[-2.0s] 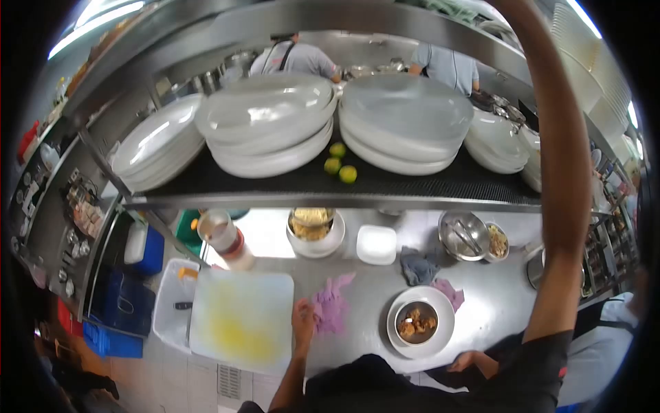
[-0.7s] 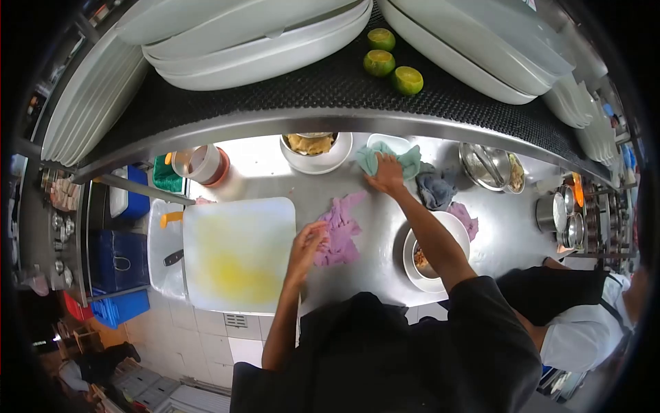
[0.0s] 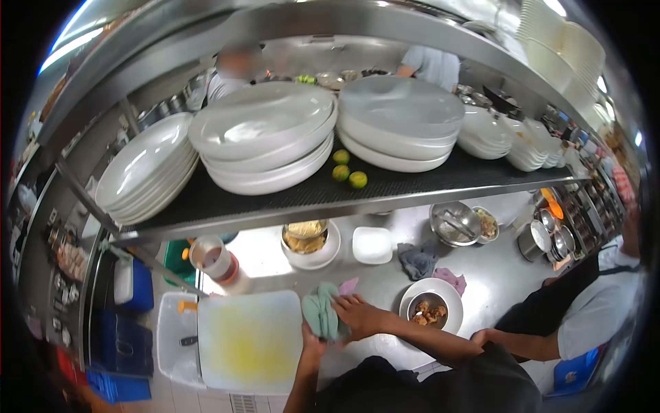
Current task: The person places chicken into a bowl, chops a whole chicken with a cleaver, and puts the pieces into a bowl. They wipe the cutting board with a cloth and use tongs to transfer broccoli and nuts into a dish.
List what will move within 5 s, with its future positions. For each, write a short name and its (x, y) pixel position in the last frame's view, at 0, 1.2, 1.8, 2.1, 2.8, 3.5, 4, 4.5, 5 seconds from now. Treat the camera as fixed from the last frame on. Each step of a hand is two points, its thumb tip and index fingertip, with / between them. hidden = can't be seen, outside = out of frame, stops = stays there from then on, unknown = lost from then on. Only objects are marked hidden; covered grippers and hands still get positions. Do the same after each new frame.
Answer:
light green cloth: (324, 312) (336, 351) (339, 348) (339, 348) (339, 348) (339, 348) (330, 342) stops
small white square dish: (372, 245) (372, 245) (372, 245) (372, 253) (375, 350) stops
steel colander bowl of broccoli: hidden (383, 207) hidden hidden (365, 294) stops
metal tongs: hidden hidden hidden hidden (374, 336) (391, 321) (384, 279) (395, 288) (390, 285)
left hand: (310, 308)/(322, 300) (342, 344)/(331, 339) (353, 269)/(344, 264) (357, 258)/(351, 247) (347, 350)/(344, 337) (312, 315)/(303, 307) (326, 345)/(327, 336) (250, 365)/(244, 363) outside
right hand: (338, 341)/(330, 302) (363, 347)/(362, 332) (398, 202)/(401, 204) (401, 207)/(400, 208) (379, 265)/(380, 255) (402, 327)/(407, 318) (397, 283)/(397, 277) (409, 296)/(410, 287) (401, 293)/(405, 291)

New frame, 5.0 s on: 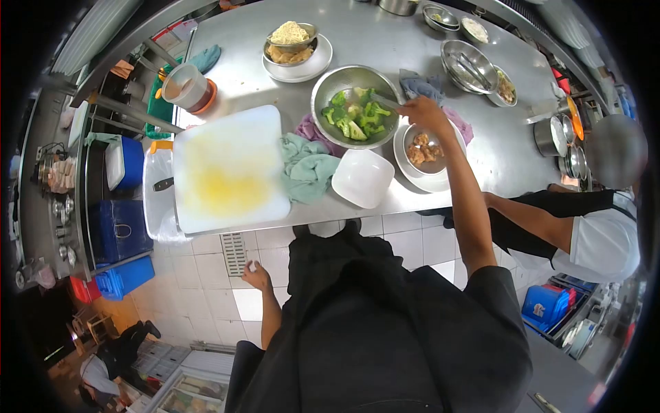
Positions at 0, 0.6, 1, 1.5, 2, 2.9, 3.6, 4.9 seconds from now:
metal tongs: (386, 102) (390, 108) (385, 110) (375, 106) (168, 113) (312, 114) (372, 96) (380, 142)
left hand: (254, 258)/(248, 259) (221, 245)/(220, 246) (229, 244)/(229, 244) (230, 250)/(230, 251) (234, 264)/(234, 266) (240, 249)/(238, 248) (213, 170)/(205, 168) (214, 170)/(204, 167)
right hand: (398, 111)/(403, 111) (401, 119)/(402, 124) (397, 126)/(400, 128) (386, 114)/(394, 111) (173, 140)/(178, 120) (310, 138)/(324, 120) (383, 103)/(396, 105) (390, 151)/(395, 150)

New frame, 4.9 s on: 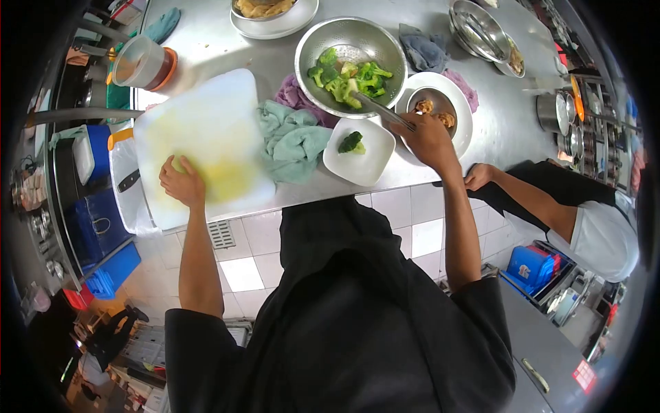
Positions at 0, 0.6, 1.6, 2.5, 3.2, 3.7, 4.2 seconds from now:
metal tongs: (382, 110) (371, 191) (374, 108) (361, 100) (388, 166) hidden hidden
right hand: (396, 125)/(401, 123) (385, 204)/(377, 214) (388, 123)/(399, 120) (386, 111)/(395, 111) (410, 175)/(411, 163) (398, 111)/(400, 112) (431, 110)/(432, 109)

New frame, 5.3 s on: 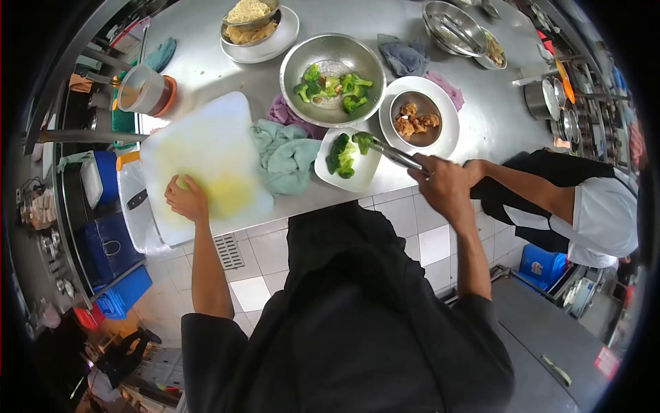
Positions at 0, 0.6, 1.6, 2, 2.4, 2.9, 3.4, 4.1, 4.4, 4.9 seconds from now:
metal tongs: (394, 154) (382, 155) (369, 70) (380, 75) (374, 72) (400, 98) (384, 182) (380, 162) (378, 154) (381, 152)
right hand: (414, 165)/(417, 153) (397, 168)/(401, 154) (386, 83)/(391, 77) (393, 86)/(399, 79) (399, 80)/(405, 74) (420, 120)/(422, 114) (392, 198)/(399, 193) (407, 171)/(405, 164) (397, 154)/(400, 156) (403, 154)/(403, 152)

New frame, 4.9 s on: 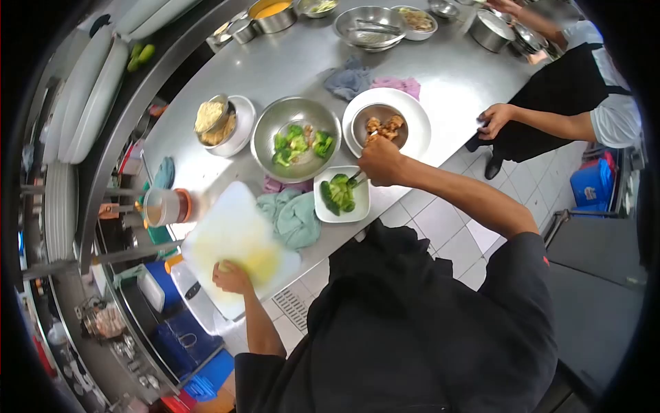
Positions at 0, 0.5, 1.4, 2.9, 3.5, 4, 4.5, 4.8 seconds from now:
metal tongs: (357, 178) (363, 191) (307, 147) (375, 207) (360, 201) (326, 135) (333, 179) (333, 156)
right hand: (376, 169)/(376, 167) (385, 188)/(391, 187) (329, 134)/(334, 133) (388, 217)/(394, 202) (373, 204)/(377, 196) (339, 133)/(351, 128) (358, 170)/(357, 166) (341, 163)/(340, 152)

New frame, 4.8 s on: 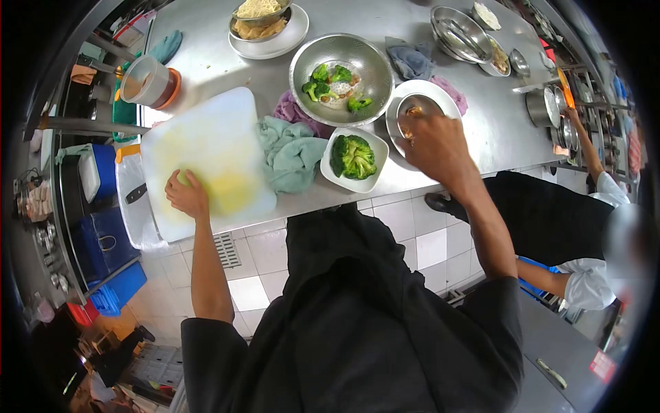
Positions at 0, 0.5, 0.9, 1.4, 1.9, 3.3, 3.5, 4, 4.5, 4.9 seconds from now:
small white square dish: (354, 159) (354, 159) (354, 159) (354, 159) (354, 159) (332, 187) (267, 182) (229, 158) (227, 159) (216, 160)
metal tongs: (397, 124) (360, 98) (383, 153) (379, 169) (362, 105) (373, 129) (361, 87) (244, 142) (246, 180) (263, 191)
right hand: (401, 135)/(405, 124) (386, 110)/(390, 103) (406, 159)/(405, 146) (400, 181)/(402, 166) (377, 116)/(389, 117) (382, 157)/(397, 151) (369, 100)/(383, 101) (260, 154)/(267, 138) (254, 190)/(260, 174) (260, 190)/(272, 172)

